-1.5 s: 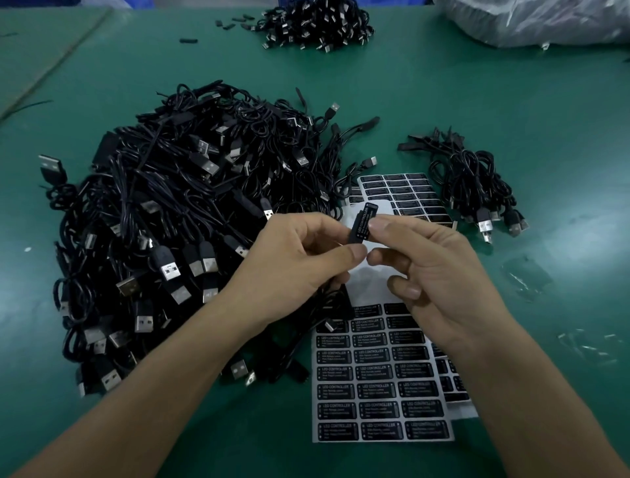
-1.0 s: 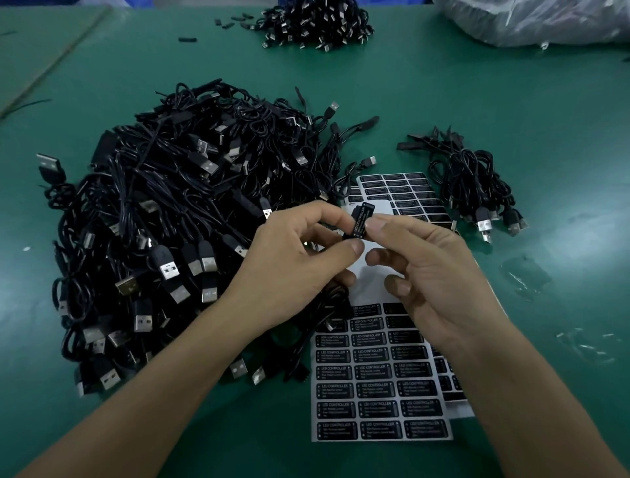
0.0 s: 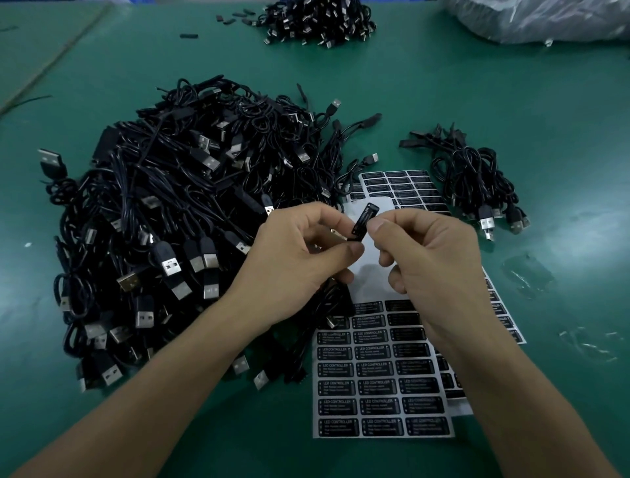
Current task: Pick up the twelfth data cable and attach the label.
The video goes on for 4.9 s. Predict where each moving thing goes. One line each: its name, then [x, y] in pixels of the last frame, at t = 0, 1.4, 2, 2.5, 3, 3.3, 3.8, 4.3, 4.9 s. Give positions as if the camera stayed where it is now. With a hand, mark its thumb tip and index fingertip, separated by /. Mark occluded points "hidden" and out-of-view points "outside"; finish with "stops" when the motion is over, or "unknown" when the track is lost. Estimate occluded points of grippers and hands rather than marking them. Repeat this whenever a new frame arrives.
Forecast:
left hand: [359, 247]/[354, 237] [359, 255]/[355, 239] stops

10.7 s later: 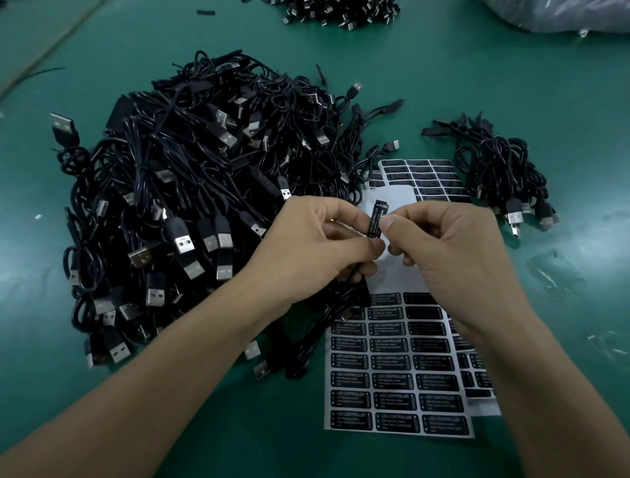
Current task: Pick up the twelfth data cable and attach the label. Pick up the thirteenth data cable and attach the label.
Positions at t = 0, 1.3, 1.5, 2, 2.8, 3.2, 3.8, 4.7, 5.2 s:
black bundled USB cable: [337, 301] [344, 307] [344, 307] [345, 306] [345, 256] [479, 218] [493, 113] [502, 141] [502, 141]
small black label: [377, 219] [378, 218] [379, 218] [387, 211] [322, 157] hidden hidden hidden hidden
black bundled USB cable: hidden hidden hidden hidden hidden hidden hidden [365, 162] [370, 143]
left hand: [385, 248]/[373, 237] [384, 247]/[374, 239] [380, 248]/[372, 238] [376, 247]/[377, 242] [330, 179]/[336, 186] [279, 111]/[311, 137] [282, 142]/[299, 152] [285, 144]/[301, 153] [317, 169]/[327, 177]
right hand: [380, 216]/[380, 235] [382, 219]/[381, 236] [380, 219]/[385, 236] [370, 216]/[380, 233] [315, 260]/[319, 240] [434, 196]/[433, 179] [466, 129]/[484, 112] [384, 171]/[364, 157] [367, 148]/[373, 137]

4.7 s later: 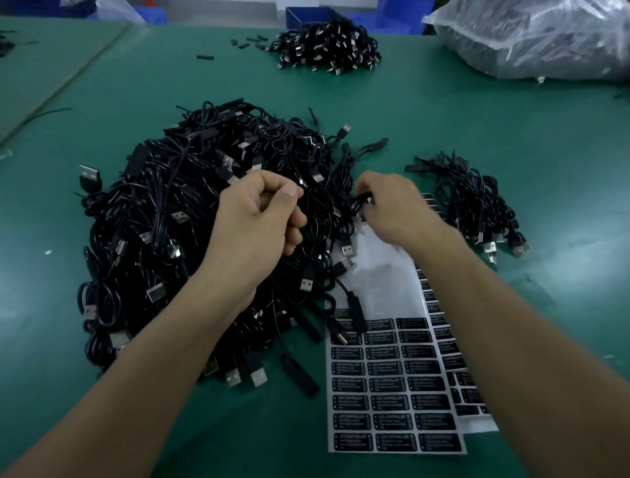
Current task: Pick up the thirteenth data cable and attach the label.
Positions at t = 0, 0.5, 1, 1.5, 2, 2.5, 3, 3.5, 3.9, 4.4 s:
black bundled USB cable: hidden hidden hidden [321, 271] [294, 277] [335, 221] [418, 224] [370, 246] [366, 252] [343, 242]
black bundled USB cable: hidden hidden hidden [308, 237] [305, 207] [306, 202] [283, 175] hidden hidden hidden
left hand: [287, 187]/[301, 195] [315, 208]/[324, 215] [282, 192]/[301, 193] [277, 189]/[297, 188] [276, 150]/[315, 184] [324, 196]/[338, 230] [298, 178]/[294, 174] [373, 220]/[363, 241] [351, 244]/[348, 256] [325, 222]/[319, 239]
right hand: [374, 204]/[355, 192] [358, 187]/[363, 177] [321, 224]/[339, 219] [315, 231]/[307, 228] [308, 305]/[304, 272] [349, 216]/[339, 228] [446, 186]/[427, 196] [406, 206]/[392, 210] [416, 213]/[405, 204] [427, 214]/[410, 208]

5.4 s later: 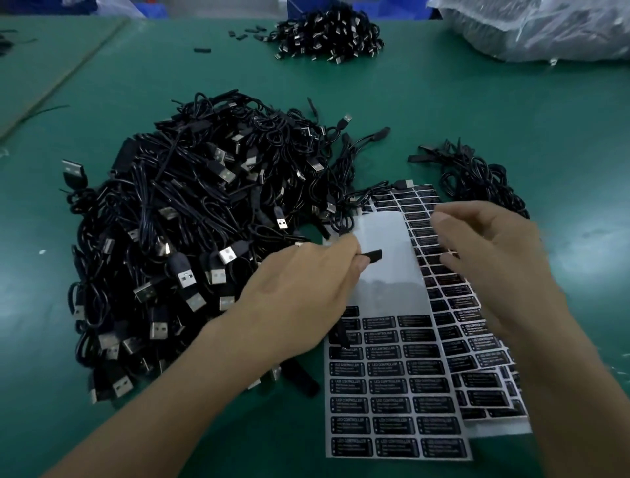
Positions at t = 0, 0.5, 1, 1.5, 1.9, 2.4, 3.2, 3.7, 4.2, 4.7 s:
black bundled USB cable: [368, 257] [356, 257] [351, 251] [348, 247] [347, 243] [344, 239] [310, 204] [312, 205] [351, 213] [366, 237]
small black label: hidden hidden hidden hidden hidden hidden [358, 259] [348, 259] [375, 233] [378, 225]
white sheet of black labels: [383, 327] [384, 323] [390, 314] [388, 310] [388, 307] [389, 304] [389, 319] stops
left hand: [366, 254]/[345, 277] [362, 317]/[343, 281] [360, 304]/[340, 281] [370, 294]/[341, 277] [361, 288]/[333, 273] [350, 281]/[327, 268] [343, 249]/[303, 232] [350, 252]/[306, 233] [332, 216]/[350, 238] [364, 245]/[369, 246]
right hand: [432, 212]/[431, 210] [363, 297]/[370, 249] [374, 286]/[373, 239] [371, 293]/[375, 236] [372, 294]/[374, 242] [377, 287]/[384, 239] [353, 270]/[364, 254] [352, 268]/[354, 262] [381, 238]/[378, 233] [388, 232]/[381, 226]

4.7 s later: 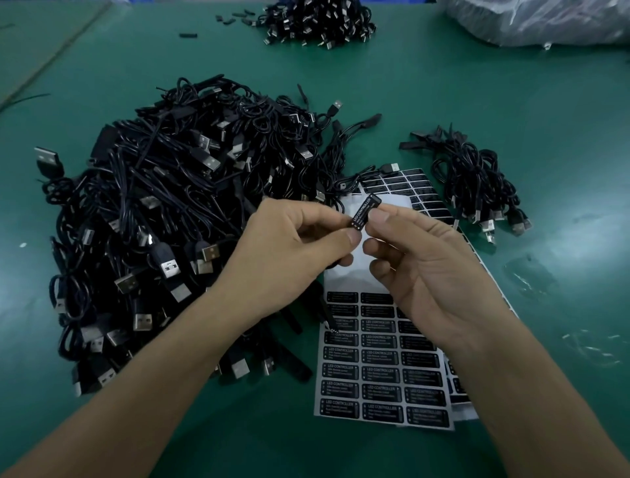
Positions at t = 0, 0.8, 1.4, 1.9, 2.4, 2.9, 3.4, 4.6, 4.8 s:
black bundled USB cable: [354, 225] [352, 236] [353, 240] [353, 239] stops
small black label: [365, 212] [360, 221] [359, 225] [359, 223] [360, 224] [361, 225] [361, 225] [360, 219] [361, 220]
left hand: [353, 233]/[358, 234] [360, 249]/[357, 215] [368, 255]/[377, 219] [365, 252]/[370, 225] [364, 253]/[364, 228] [367, 254]/[365, 227] [364, 252]/[363, 230] [362, 240]/[365, 229] [363, 241]/[364, 229]
right hand: [375, 218]/[369, 213] [371, 221]/[364, 222] [368, 228]/[361, 230] [359, 225]/[361, 230] [361, 226]/[362, 230] [360, 225]/[361, 229] [360, 223]/[363, 231] [358, 227]/[362, 231] [357, 228]/[361, 231]

